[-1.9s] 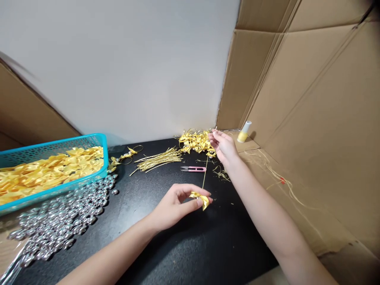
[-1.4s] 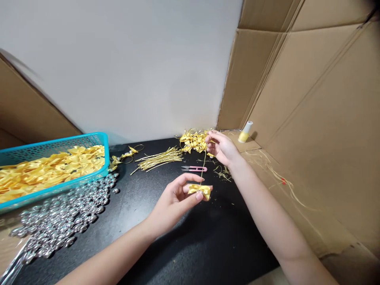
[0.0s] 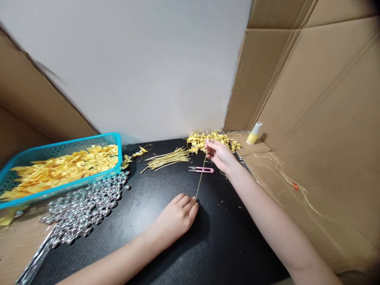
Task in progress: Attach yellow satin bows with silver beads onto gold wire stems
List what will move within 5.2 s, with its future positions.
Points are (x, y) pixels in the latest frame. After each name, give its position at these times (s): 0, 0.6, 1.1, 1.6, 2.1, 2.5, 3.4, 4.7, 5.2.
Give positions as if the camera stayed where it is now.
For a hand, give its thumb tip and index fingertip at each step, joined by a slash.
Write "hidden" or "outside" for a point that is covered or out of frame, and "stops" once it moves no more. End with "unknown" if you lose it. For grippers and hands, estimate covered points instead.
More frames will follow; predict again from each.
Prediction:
yellow satin bow with thread: (200, 211) (182, 231) (180, 237) (184, 242) stops
gold wire stem: hidden hidden hidden (159, 175) (160, 180) (162, 187) (171, 184) (179, 208) (180, 210)
left hand: (195, 210)/(198, 207) (193, 257)/(189, 234) (205, 269)/(198, 233) (153, 182)/(153, 179) (153, 181)/(153, 186) (158, 187)/(156, 193) (164, 185)/(161, 193) (178, 209)/(176, 208) (178, 209)/(175, 211)
right hand: (204, 141)/(207, 142) (176, 169)/(177, 171) (170, 173)/(169, 169) (163, 171)/(165, 169) (159, 178)/(160, 180) (163, 187)/(164, 186) (183, 188)/(186, 194) (180, 203)/(189, 201) (183, 201)/(189, 203)

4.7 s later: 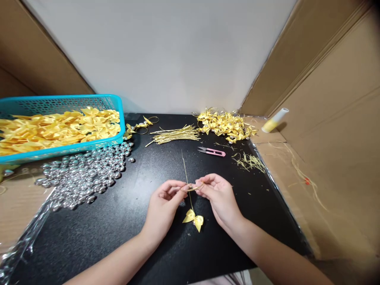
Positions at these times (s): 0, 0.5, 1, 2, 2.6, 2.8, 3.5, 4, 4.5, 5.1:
gold wire stem: (191, 188) (192, 190) (193, 201) (178, 202) (172, 203) (172, 203) (174, 204) (174, 203) (174, 203) (153, 192)
pink thread snips: (213, 151) (213, 151) (213, 151) (210, 151) (198, 179) (192, 185) (194, 186) (194, 186) (200, 181) (200, 180)
left hand: (190, 188)/(186, 187) (190, 189)/(186, 189) (193, 193)/(190, 193) (192, 190)/(190, 195) (187, 188)/(186, 194) (186, 189)/(186, 195) (186, 192)/(188, 197) (186, 192)/(188, 197) (187, 191)/(188, 197) (178, 181)/(180, 180)
right hand: (195, 184)/(202, 182) (197, 182)/(201, 184) (194, 190)/(200, 190) (213, 159)/(216, 148) (201, 177)/(198, 180) (196, 184)/(195, 190) (196, 186)/(195, 192) (196, 186)/(196, 193) (199, 181)/(199, 189) (198, 184)/(197, 185)

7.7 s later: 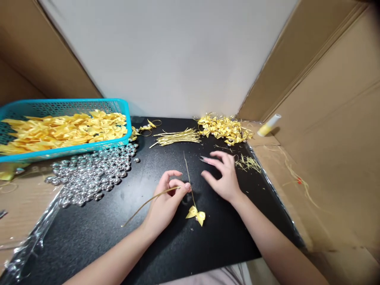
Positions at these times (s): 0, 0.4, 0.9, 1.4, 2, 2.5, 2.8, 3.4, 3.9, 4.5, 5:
gold wire stem: (153, 197) (169, 196) (186, 194) (192, 180) (192, 185) (195, 188) (197, 190) (197, 191) (199, 194) (193, 194) (198, 198)
left hand: (190, 184)/(182, 177) (188, 196)/(193, 183) (178, 190)/(183, 186) (183, 185)/(183, 184) (192, 188)/(190, 185) (192, 189)/(190, 186) (193, 188)/(191, 183) (194, 191)/(193, 186) (194, 192)/(193, 187) (188, 189)/(189, 187) (189, 191)/(194, 188)
right hand: (203, 173)/(204, 162) (183, 200)/(179, 202) (189, 200)/(193, 207) (205, 180)/(200, 178) (198, 185)/(198, 183) (193, 186)/(200, 186) (195, 186)/(200, 188) (195, 185)/(200, 188) (194, 187)/(198, 189) (190, 194)/(197, 194) (196, 190)/(194, 200)

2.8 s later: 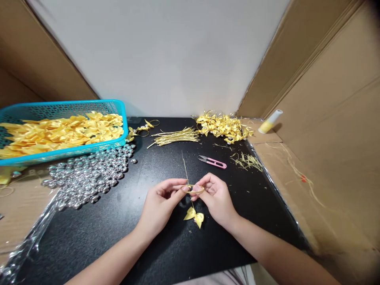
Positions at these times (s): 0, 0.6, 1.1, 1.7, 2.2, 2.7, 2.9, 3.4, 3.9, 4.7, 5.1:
gold wire stem: (194, 191) (194, 192) (196, 195) (190, 195) (195, 199) (193, 197) (193, 195) (190, 193) (189, 194) (187, 190) (184, 187)
left hand: (191, 188)/(189, 183) (191, 192)/(190, 186) (192, 193)/(191, 187) (185, 190)/(187, 188) (186, 192)/(192, 189) (185, 192)/(190, 193) (185, 193)/(189, 195) (186, 193)/(188, 197) (186, 191)/(187, 195) (191, 191)/(192, 200) (192, 192)/(187, 203)
right hand: (191, 187)/(198, 189) (191, 186)/(197, 189) (191, 188)/(196, 190) (187, 196)/(194, 195) (193, 191)/(192, 201) (193, 192)/(194, 201) (193, 192)/(195, 202) (195, 189)/(193, 196) (196, 191)/(192, 200) (195, 192)/(190, 194) (197, 189)/(193, 195)

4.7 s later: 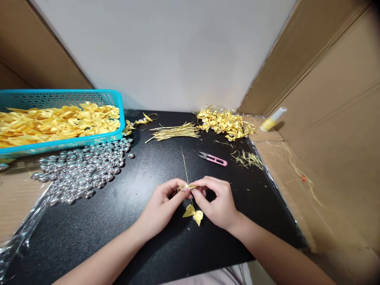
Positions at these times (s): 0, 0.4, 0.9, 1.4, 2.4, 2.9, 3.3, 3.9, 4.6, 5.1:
gold wire stem: (186, 188) (184, 184) (178, 184) (175, 185) (179, 188) (182, 189) (185, 189) (191, 193) stops
pink thread snips: (214, 159) (214, 159) (213, 158) (207, 179) (203, 187) (212, 160) stops
left hand: (191, 189)/(191, 197) (192, 189)/(187, 201) (188, 194)/(182, 201) (185, 192)/(180, 200) (188, 197)/(183, 205) (190, 188)/(185, 201) (185, 187)/(185, 194) (186, 191)/(188, 194) stops
right hand: (195, 190)/(190, 191) (198, 187)/(193, 193) (210, 161)/(213, 157) (207, 180)/(205, 177) (203, 188)/(205, 188) (210, 162)/(214, 162) (202, 175)/(204, 164) (195, 185)/(195, 194) stops

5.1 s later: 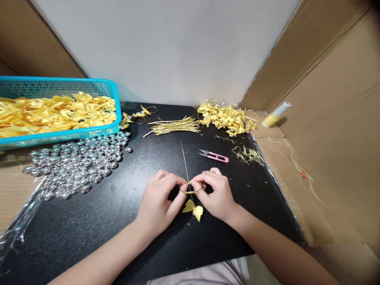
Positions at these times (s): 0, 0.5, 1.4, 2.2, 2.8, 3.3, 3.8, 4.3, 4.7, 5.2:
yellow satin bow with thread: (194, 209) (197, 206) (206, 210) (191, 182) (189, 178) stops
gold wire stem: (191, 188) (198, 181) (200, 180) (198, 192) (196, 190) (195, 190) (194, 191) (196, 194) (194, 193) (191, 191)
left hand: (185, 187)/(186, 190) (191, 204)/(192, 198) (200, 207)/(208, 203) (195, 187)/(193, 187) (190, 180)/(190, 180) (190, 179)/(189, 180) (191, 181)/(188, 182) (194, 187)/(189, 185) (193, 186)/(188, 187) (191, 186)/(185, 187)
right hand: (193, 182)/(192, 190) (200, 174)/(199, 183) (202, 173)/(200, 181) (201, 180)/(201, 187) (199, 178)/(198, 187) (197, 179)/(197, 187) (196, 181)/(196, 189) (195, 181)/(196, 190) (195, 181)/(196, 190) (195, 183)/(194, 184)

